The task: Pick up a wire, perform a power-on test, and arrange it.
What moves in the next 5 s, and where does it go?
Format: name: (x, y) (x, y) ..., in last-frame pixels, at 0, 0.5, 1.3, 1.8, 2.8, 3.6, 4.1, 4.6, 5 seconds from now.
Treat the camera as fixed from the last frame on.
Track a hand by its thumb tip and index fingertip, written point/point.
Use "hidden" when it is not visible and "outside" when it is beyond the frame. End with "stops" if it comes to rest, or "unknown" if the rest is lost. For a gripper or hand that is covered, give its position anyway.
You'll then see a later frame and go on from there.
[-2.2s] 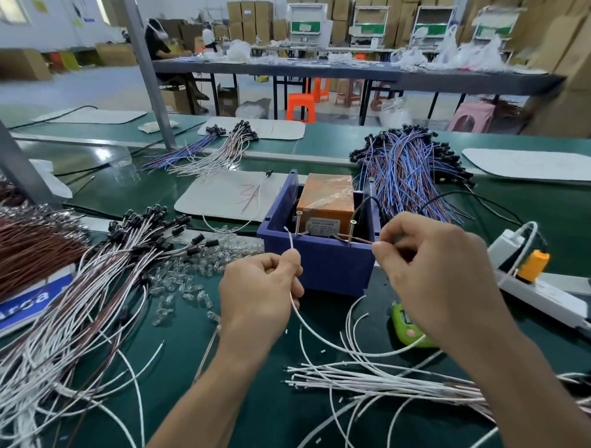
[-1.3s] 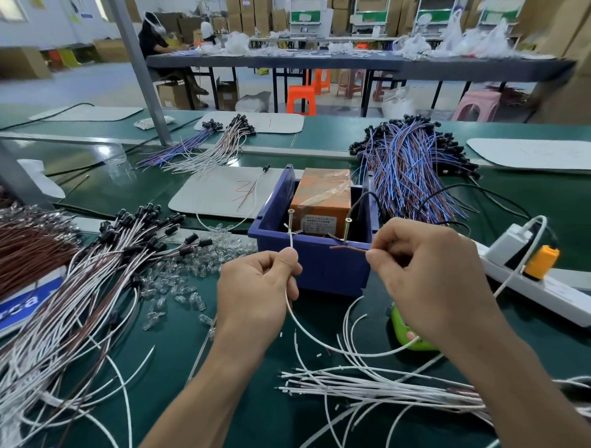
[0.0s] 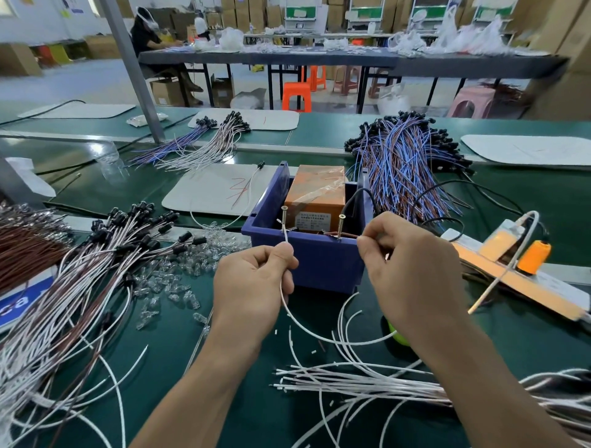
white and brown wire with black socket: (364, 343) (349, 364) (441, 386) hidden hidden hidden hidden hidden hidden
white and brown wire with black socket: hidden hidden hidden hidden hidden (77, 277) (34, 283) (183, 293) (362, 332)
left hand: (285, 240)/(298, 262) (270, 254)/(281, 279) outside/(443, 360) (426, 435)/(441, 373) (104, 314)/(102, 291) (55, 336)/(23, 295) outside/(10, 312) (80, 279)/(88, 278) (349, 325)/(350, 322)
right hand: (358, 236)/(362, 243) (387, 301)/(396, 303) (461, 373)/(457, 388) (438, 374)/(447, 384) (145, 310)/(102, 299) (103, 260)/(81, 261) (74, 250)/(61, 264) (259, 310)/(249, 287) (370, 328)/(359, 331)

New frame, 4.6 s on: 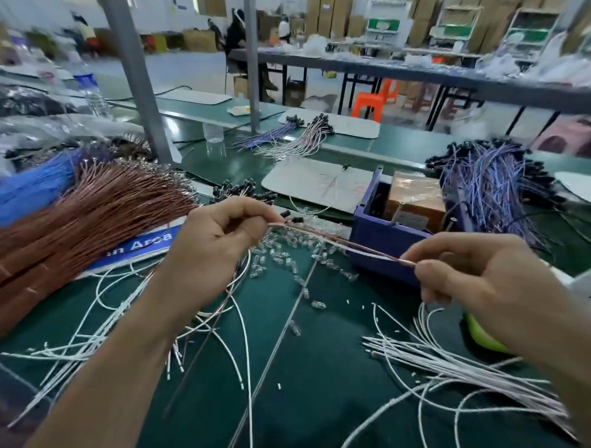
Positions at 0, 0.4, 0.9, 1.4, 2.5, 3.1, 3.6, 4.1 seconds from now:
white and brown wire with black socket: (346, 246) (483, 310) (443, 318) (477, 315) (449, 310) (454, 307) (455, 310) (424, 316)
left hand: (265, 221)/(284, 220) (467, 305)/(470, 301) (429, 312)/(435, 306) (409, 302)/(418, 301) (429, 309)/(424, 303) (420, 285)/(431, 281) (478, 319)/(462, 301) (368, 247)/(371, 256)
right hand: (407, 270)/(400, 252) (498, 305)/(484, 307) (451, 313)/(449, 324) (550, 307)/(536, 317) (473, 329)/(480, 334) (471, 308)/(470, 327) (459, 302)/(457, 316) (527, 288)/(516, 300)

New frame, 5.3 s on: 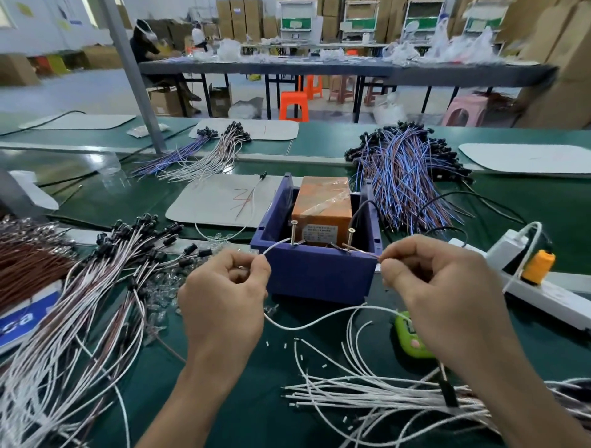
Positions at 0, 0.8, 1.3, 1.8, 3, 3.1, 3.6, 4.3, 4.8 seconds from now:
white and brown wire with black socket: (356, 308) (354, 291) (468, 336) (478, 345) (464, 375) (462, 374) (460, 378) (456, 401) hidden
left hand: (263, 252)/(265, 266) (264, 254)/(267, 269) (359, 343)/(363, 352) (355, 354)/(364, 345) (349, 346)/(340, 325) (345, 342)/(336, 311) (336, 334)/(323, 316) (441, 403)/(449, 381) (322, 362)/(333, 357)
right hand: (380, 264)/(378, 269) (367, 249)/(370, 257) (519, 341)/(502, 295) (424, 384)/(413, 380) outside/(548, 381) outside/(546, 377) outside (479, 418)/(463, 395) (382, 387)/(363, 366)

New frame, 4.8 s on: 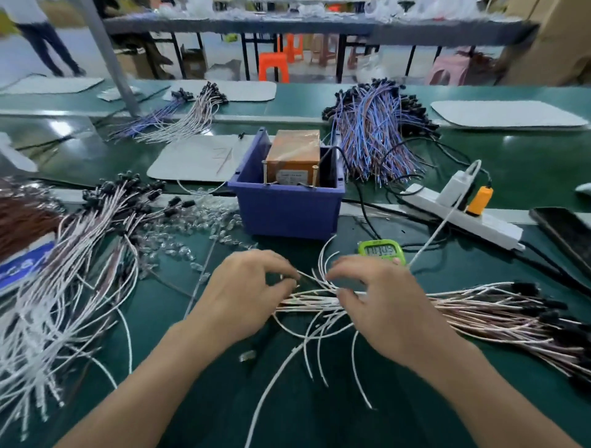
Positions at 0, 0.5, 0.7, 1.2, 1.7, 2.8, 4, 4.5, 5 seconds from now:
white and brown wire with black socket: hidden hidden hidden (123, 247) (99, 243) (298, 267) (312, 267) (336, 233) (321, 252)
left hand: (291, 280)/(301, 276) (99, 245)/(89, 222) (112, 245)/(88, 219) (115, 249)/(99, 237) (82, 240)/(93, 242) (288, 262)/(293, 262) (302, 272)/(304, 263) (270, 251)/(269, 242) (298, 274)/(303, 265)
right hand: (339, 292)/(324, 278) (166, 249)/(143, 246) (151, 237)/(129, 229) (121, 228)/(122, 230) (100, 182)/(89, 164) (373, 274)/(360, 253) (322, 266)/(319, 273) (404, 232)/(407, 237) (333, 267)/(332, 276)

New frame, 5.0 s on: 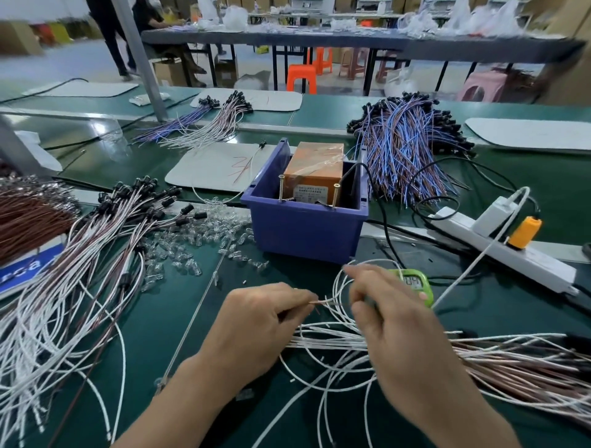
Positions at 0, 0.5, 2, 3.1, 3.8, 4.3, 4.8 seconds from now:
white and brown wire with black socket: (340, 282) (330, 302) (329, 297) (329, 299) (338, 285) (324, 284) (331, 283)
left hand: (312, 303)/(318, 293) (316, 304)/(317, 292) (308, 290)/(300, 318) (310, 308)/(319, 303) (326, 306)/(326, 281) (299, 258)/(312, 265) (262, 212)/(275, 213)
right hand: (353, 301)/(351, 314) (338, 304)/(338, 310) (342, 297)/(343, 301) (339, 299)/(340, 303) (351, 282)/(352, 286) (340, 281)/(336, 289) (347, 218)/(353, 226)

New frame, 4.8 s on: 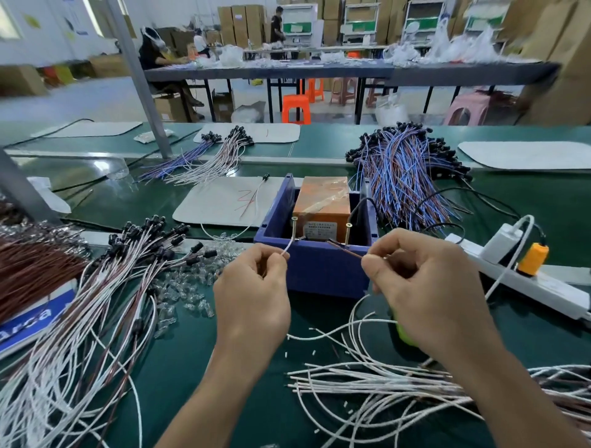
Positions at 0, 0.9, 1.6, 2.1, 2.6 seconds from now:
white and brown wire with black socket: (351, 324) (354, 312) (354, 310) (386, 313) (424, 373)
left hand: (276, 252)/(289, 253) (286, 247)/(293, 250) (285, 249)/(290, 256) (316, 275)/(318, 278) (357, 330)/(365, 339)
right hand: (362, 258)/(369, 267) (368, 243)/(373, 253) (364, 241)/(369, 249) (439, 287)/(451, 288) (475, 380)/(483, 385)

